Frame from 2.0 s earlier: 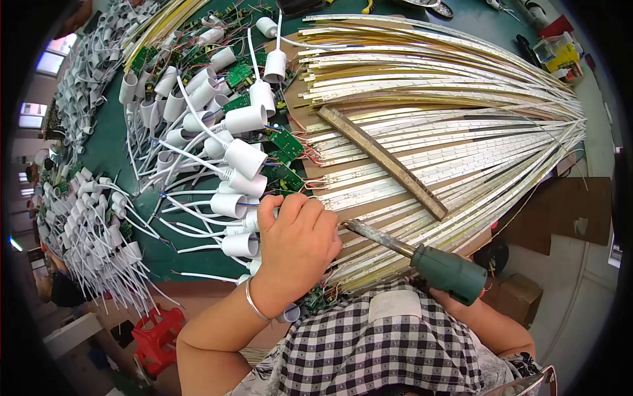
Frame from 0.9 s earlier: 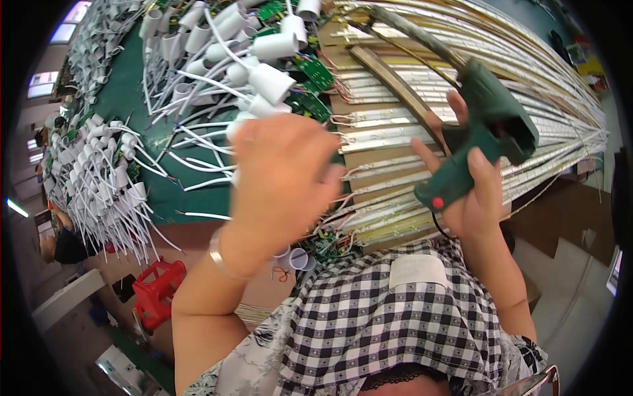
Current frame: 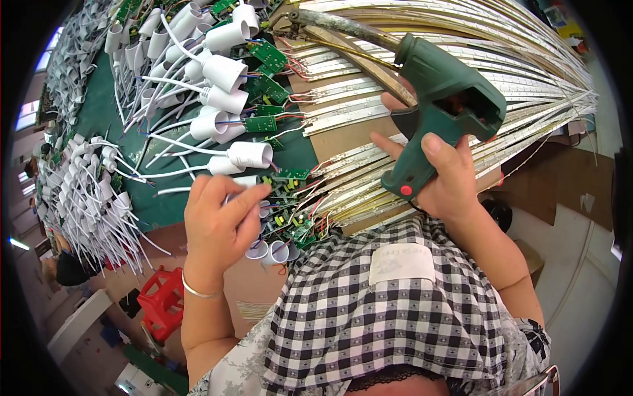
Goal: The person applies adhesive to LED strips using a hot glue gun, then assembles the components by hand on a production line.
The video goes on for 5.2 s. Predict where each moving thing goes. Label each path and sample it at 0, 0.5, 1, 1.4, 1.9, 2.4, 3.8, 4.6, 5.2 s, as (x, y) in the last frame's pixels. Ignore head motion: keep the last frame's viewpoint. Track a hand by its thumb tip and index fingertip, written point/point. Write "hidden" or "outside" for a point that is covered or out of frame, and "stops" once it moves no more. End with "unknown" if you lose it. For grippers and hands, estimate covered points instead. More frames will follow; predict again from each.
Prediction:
green gun-shaped heating tool: (443, 91) (444, 98) (453, 82) (460, 67) (435, 66) (436, 67) (518, 101) (509, 94) (504, 97)
left hand: (253, 210)/(261, 192) (245, 190)/(245, 180) (299, 135)/(296, 137) (301, 129)/(296, 127) (303, 164)/(303, 159) (298, 152)/(303, 141) (207, 73)/(203, 43) (133, 26)/(130, 22) outside

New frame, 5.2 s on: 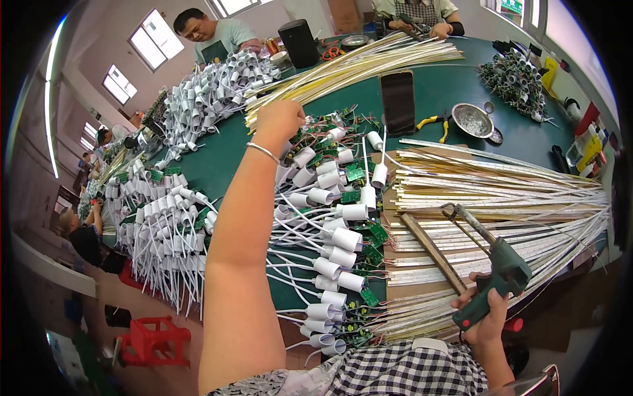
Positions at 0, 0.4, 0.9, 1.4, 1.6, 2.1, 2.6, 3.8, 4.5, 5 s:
green gun-shaped heating tool: (506, 265) (504, 268) (447, 263) (429, 268) (430, 266) (453, 256) (456, 246) (448, 258) (448, 267) (485, 281)
white lamp socket with circuit board: hidden (254, 170) (299, 223) (355, 281) (352, 283) (337, 275) (323, 267) (330, 262) (326, 263) (324, 265)
left hand: (300, 124)/(299, 121) (257, 136)/(260, 131) (385, 295)/(387, 288) (395, 305)/(393, 298) (394, 307)/(392, 300) (350, 270)/(356, 267) (372, 293)/(378, 285) (380, 285)/(387, 277) (375, 291)/(382, 284) (375, 291)/(380, 286)
right hand: (494, 289)/(485, 271) (493, 292)/(485, 270) (416, 302)/(420, 286) (405, 308)/(408, 290) (407, 305)/(410, 291) (424, 295)/(428, 284) (429, 289)/(440, 250) (422, 297)/(432, 256) (420, 304)/(426, 268) (459, 313)/(459, 280)

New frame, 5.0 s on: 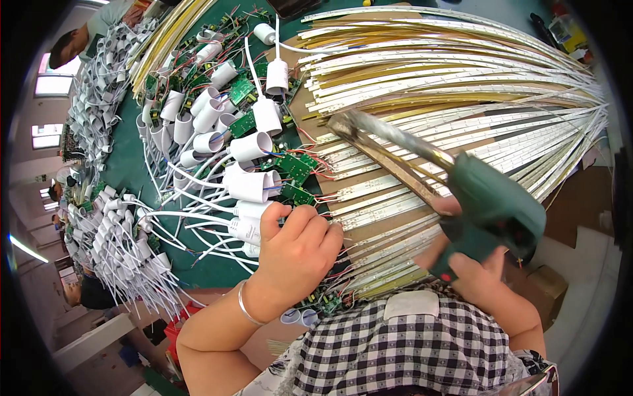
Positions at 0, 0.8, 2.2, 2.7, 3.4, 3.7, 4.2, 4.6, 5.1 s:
green gun-shaped heating tool: (487, 203) (448, 265) (461, 271) (458, 270) (458, 266) (459, 266) (455, 268) (449, 267) (496, 237)
right hand: (454, 259)/(446, 201) (439, 296)/(434, 276) (447, 297)/(439, 275) (446, 299)/(444, 272) (446, 295)/(445, 272) (446, 293)/(444, 274) (443, 296)/(438, 274) (441, 296)/(436, 276) (469, 280)/(462, 223)

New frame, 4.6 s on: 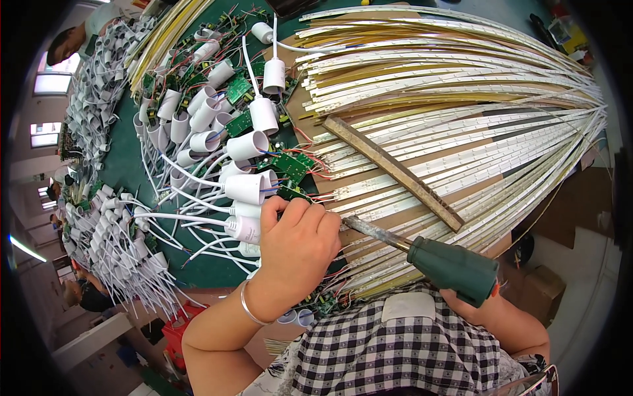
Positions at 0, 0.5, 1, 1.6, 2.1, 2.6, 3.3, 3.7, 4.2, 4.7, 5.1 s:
green gun-shaped heating tool: (445, 266) (491, 236) (456, 186) (465, 177) (467, 178) (467, 175) (467, 178) (466, 176) (460, 181) stops
white lamp socket with circuit board: (244, 229) (243, 228) (246, 226) (257, 219) (257, 190) (246, 211) stops
white lamp socket with circuit board: hidden hidden hidden hidden hidden hidden hidden (89, 148) (244, 252) stops
left hand: (328, 230)/(331, 226) (326, 229)/(329, 226) (329, 228)/(331, 223) (332, 225)/(331, 222) (333, 215)/(337, 209) (200, 89)/(201, 87) (190, 85)/(191, 86) (46, 152)/(49, 148) (325, 238)/(324, 237) (325, 234)/(328, 230) (326, 240)/(332, 233)
right hand: (437, 296)/(432, 276) (465, 279)/(458, 222) (435, 233)/(422, 179) (447, 229)/(445, 163) (445, 226)/(452, 167) (444, 222)/(454, 164) (444, 224)/(453, 164) (445, 223)/(449, 163) (437, 226)/(439, 165) (432, 228)/(432, 167) (431, 230)/(430, 171)

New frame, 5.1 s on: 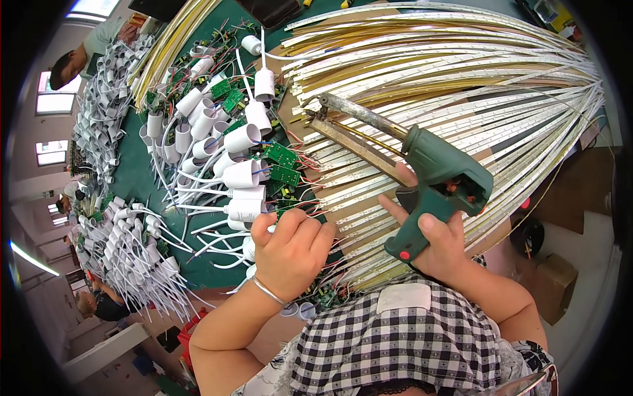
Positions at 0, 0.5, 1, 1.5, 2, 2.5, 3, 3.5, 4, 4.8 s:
green gun-shaped heating tool: (443, 170) (453, 173) (449, 263) (440, 258) (441, 262) (461, 267) (440, 267) (448, 267) stops
right hand: (420, 218)/(418, 162) (435, 221)/(426, 164) (438, 288)/(432, 263) (432, 289)/(429, 259) (431, 293)/(432, 259) (444, 289)/(440, 263) (434, 291)/(434, 256) (435, 296)/(436, 255) (442, 289)/(440, 257) (440, 292)/(443, 252)

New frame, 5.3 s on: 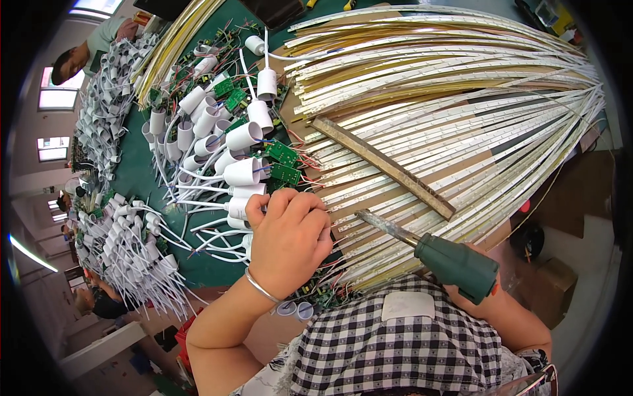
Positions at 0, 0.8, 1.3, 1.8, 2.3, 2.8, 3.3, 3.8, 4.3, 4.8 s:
green gun-shaped heating tool: (450, 264) (440, 267) (461, 265) (483, 243) (483, 232) (486, 240) (471, 260) (462, 261) (465, 261) (459, 262)
white lamp socket with circuit board: (247, 244) (250, 245) (251, 242) (264, 251) (250, 243) stops
white lamp socket with circuit board: hidden (158, 121) (158, 121) (158, 121) (155, 123) (123, 167) (254, 275) stops
left hand: (321, 231)/(322, 227) (325, 227)/(323, 224) (326, 224)/(324, 222) (333, 226)/(331, 216) (145, 111)/(138, 108) (95, 167)/(92, 158) (319, 245)/(325, 234) (320, 244)/(329, 234) (326, 248)/(333, 235) (325, 242)/(331, 234)
right hand: (440, 292)/(444, 251) (430, 295)/(433, 257) (436, 291)/(434, 259) (460, 272)/(452, 240) (463, 263)/(456, 230) (462, 272)/(459, 233) (451, 287)/(448, 251) (448, 291)/(443, 255) (450, 291)/(446, 255) (445, 291)/(438, 262)

